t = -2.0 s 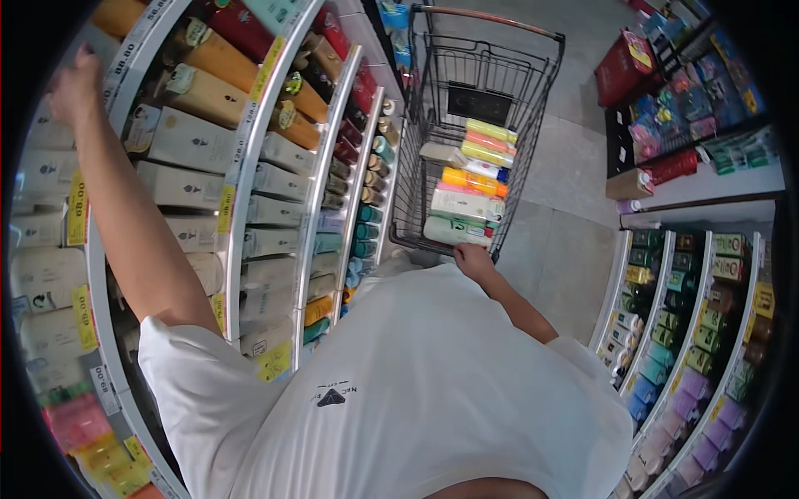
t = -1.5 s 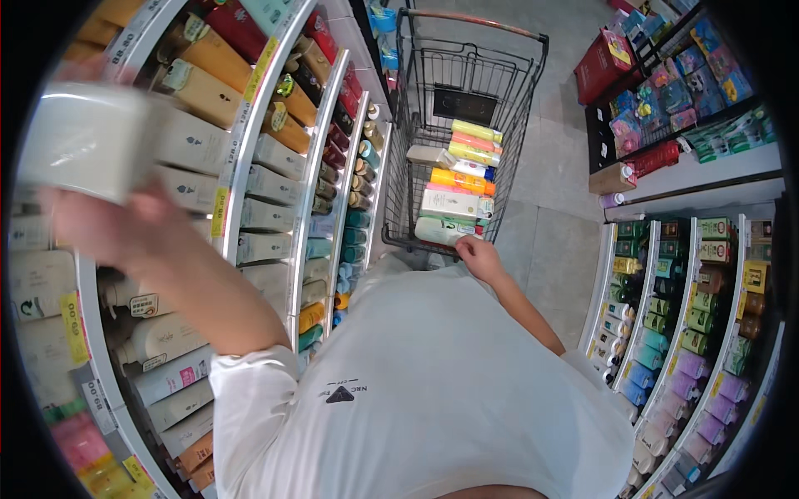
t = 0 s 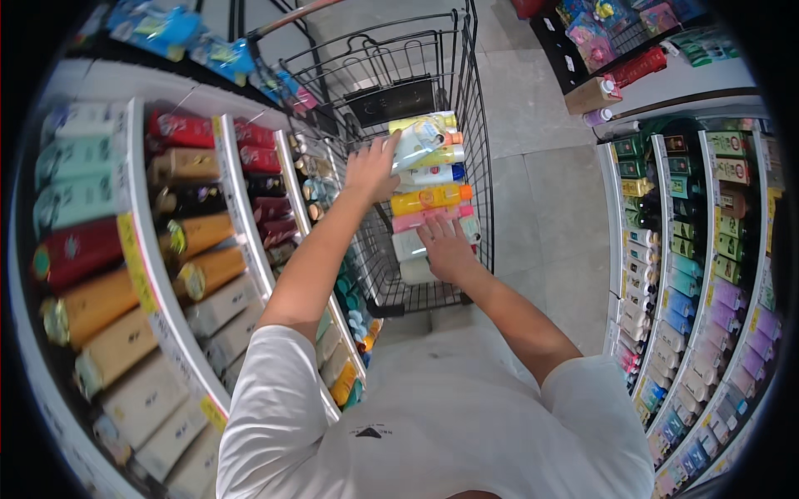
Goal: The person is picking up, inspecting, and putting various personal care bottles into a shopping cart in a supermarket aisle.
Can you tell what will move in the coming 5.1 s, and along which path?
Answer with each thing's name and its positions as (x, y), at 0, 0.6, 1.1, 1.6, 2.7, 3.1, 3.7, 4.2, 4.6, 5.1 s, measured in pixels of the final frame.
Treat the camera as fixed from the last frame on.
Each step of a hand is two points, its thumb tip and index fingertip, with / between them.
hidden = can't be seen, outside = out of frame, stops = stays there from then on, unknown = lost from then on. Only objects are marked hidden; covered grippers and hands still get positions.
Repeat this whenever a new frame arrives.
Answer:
cream rectangular pump bottle: (413, 145) (426, 114) (396, 50) stops
cream rectangular pump bottle: (427, 243) (427, 237) (420, 204) (416, 145) (400, 70) stops
cream rounded bottle with sticker: (379, 180) (379, 180) (384, 179) (400, 182) (427, 263) (429, 259) (409, 186) stops
left hand: (396, 179)/(394, 135) (414, 131)/(419, 107) (365, 191)/(373, 167) (385, 195)/(386, 171) (450, 287)/(453, 255) (449, 280)/(443, 253) (343, 308)/(343, 303) (161, 405)/(143, 389) unknown
right hand: (433, 255)/(424, 230) (438, 247)/(427, 223) (439, 223)/(425, 187) (430, 156)/(416, 127) (471, 230)/(472, 217) (492, 251)/(498, 234) (420, 285)/(416, 271) (447, 248)/(443, 228) (438, 218)/(436, 198) (430, 198)/(433, 183)

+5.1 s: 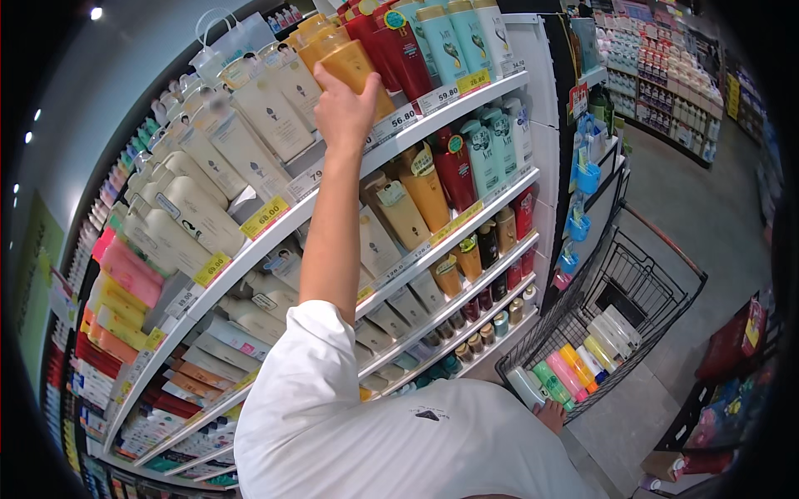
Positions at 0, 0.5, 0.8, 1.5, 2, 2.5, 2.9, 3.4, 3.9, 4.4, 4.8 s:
golden yellow pump bottle: (353, 75) (380, 170) (473, 220) (576, 318) (591, 364) (600, 344) stops
dark red pump bottle: (404, 57) (404, 57) (404, 57) (404, 57) (404, 57) (404, 57) (404, 57) (382, 50) (494, 142) (596, 267) (569, 321)
left hand: (374, 79)/(313, 68) (331, 155)/(395, 141) (446, 178)/(516, 194) (584, 306)/(581, 321) (578, 369)/(595, 361) (568, 331)/(576, 324) (441, 99)/(430, 79) (404, 60)/(348, 46) (479, 112)/(538, 96) (596, 230)/(637, 263) (586, 315)/(575, 324)
right hand: (536, 406)/(547, 402) (540, 414)/(556, 413) (543, 375)/(549, 370) (565, 372)/(564, 381) (568, 412)/(586, 410) (561, 419)/(578, 414) (585, 404)/(606, 394) (581, 400)/(609, 391) (602, 371)/(607, 368) (593, 336)/(592, 344) (561, 386)/(555, 400)

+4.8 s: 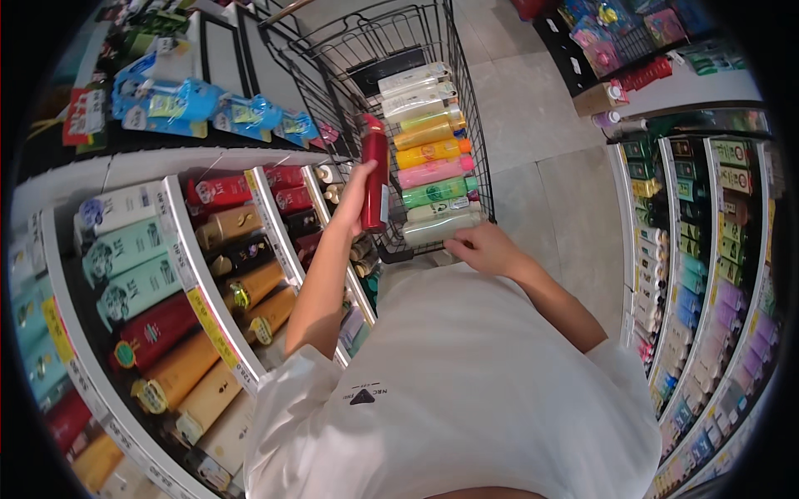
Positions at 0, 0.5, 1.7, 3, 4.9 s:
dark red pump bottle: (373, 177) (438, 153) (427, 145) stops
turquoise bottle with gold cap: hidden hidden hidden (90, 328) (349, 187)
left hand: (374, 161)/(380, 170) (435, 173)/(431, 141) unknown
right hand: (451, 245)/(464, 253) (499, 253)/(504, 255) (486, 165)/(491, 147) (464, 134)/(469, 107) (367, 203)/(363, 186)

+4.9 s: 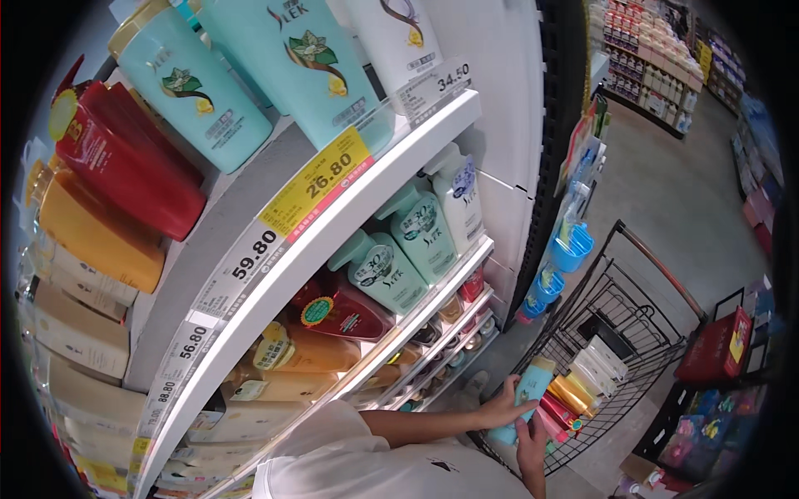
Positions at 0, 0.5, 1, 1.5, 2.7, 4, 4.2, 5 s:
turquoise bottle with gold cap: (523, 399) (563, 417) (567, 437) (532, 437) (541, 424) stops
white bottle with gold cap: (397, 31) hidden hidden hidden (399, 27) (587, 418) (570, 430) (511, 425)
left hand: (534, 400)/(523, 380) (561, 384)/(592, 400) (574, 416)/(575, 431) (518, 441)/(543, 434) outside (665, 308)/(706, 345) (640, 376)/(668, 402) (512, 444)/(528, 418)
right hand: (519, 421)/(526, 405) (537, 495)/(553, 477) outside outside (520, 453)/(523, 451) outside outside (489, 472)/(493, 466)

